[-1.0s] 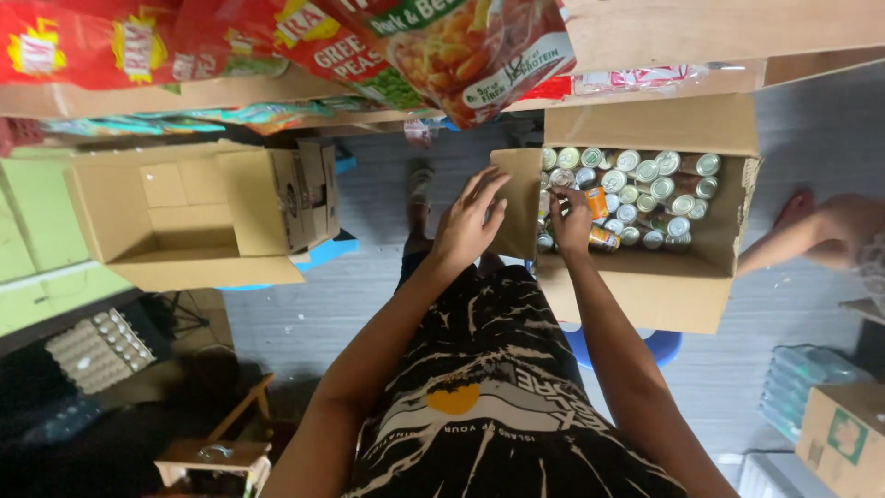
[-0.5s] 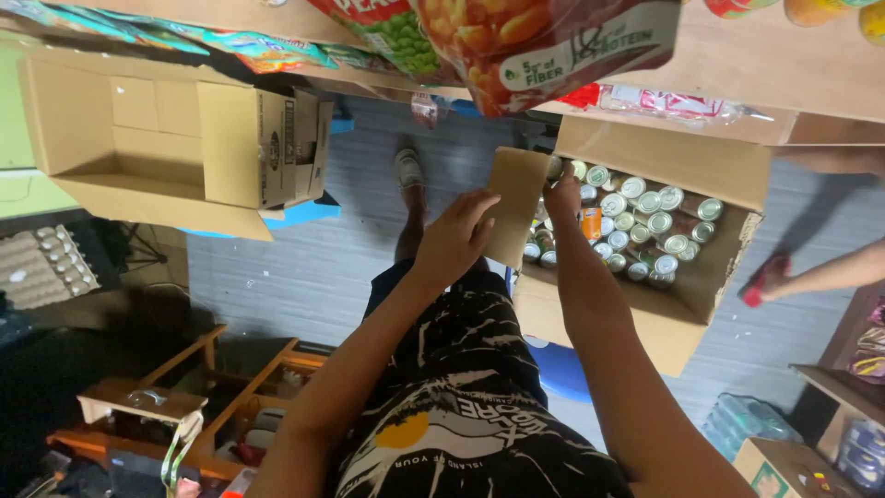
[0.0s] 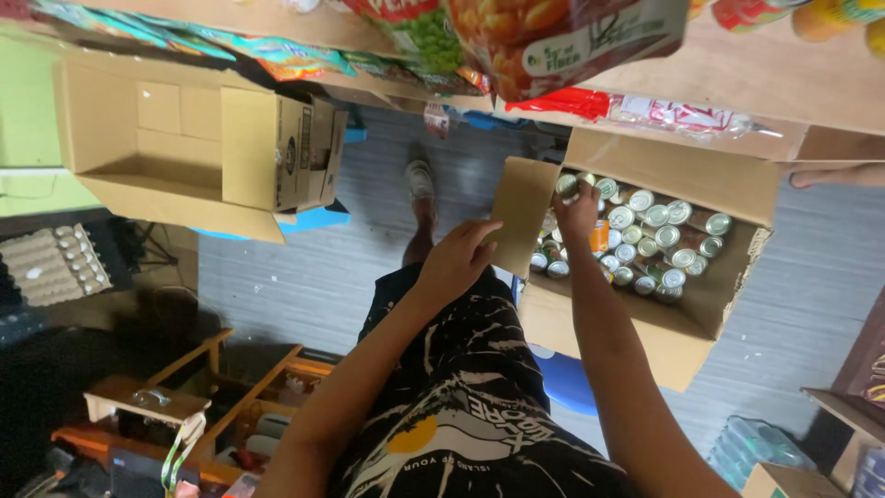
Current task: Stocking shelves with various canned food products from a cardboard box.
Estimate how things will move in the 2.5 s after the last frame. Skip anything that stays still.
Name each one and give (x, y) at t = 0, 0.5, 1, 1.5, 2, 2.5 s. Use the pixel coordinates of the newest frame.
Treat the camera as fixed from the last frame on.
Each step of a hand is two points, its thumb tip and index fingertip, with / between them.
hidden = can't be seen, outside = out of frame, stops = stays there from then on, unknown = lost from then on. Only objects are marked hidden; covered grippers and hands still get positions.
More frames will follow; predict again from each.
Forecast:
small red and white Century tuna can: (584, 187) (553, 226) (575, 219) (568, 231) (539, 220) (535, 229)
left hand: (494, 246)/(498, 223) (544, 266)/(553, 188) (570, 273)/(574, 164) (551, 286)/(566, 181) (528, 274)/(534, 171) (522, 271)/(534, 187)
right hand: (555, 198)/(579, 179) (578, 215)/(582, 194) (571, 241)/(618, 183) (585, 241)/(604, 194) (566, 227)/(575, 186) (516, 253)/(559, 196)

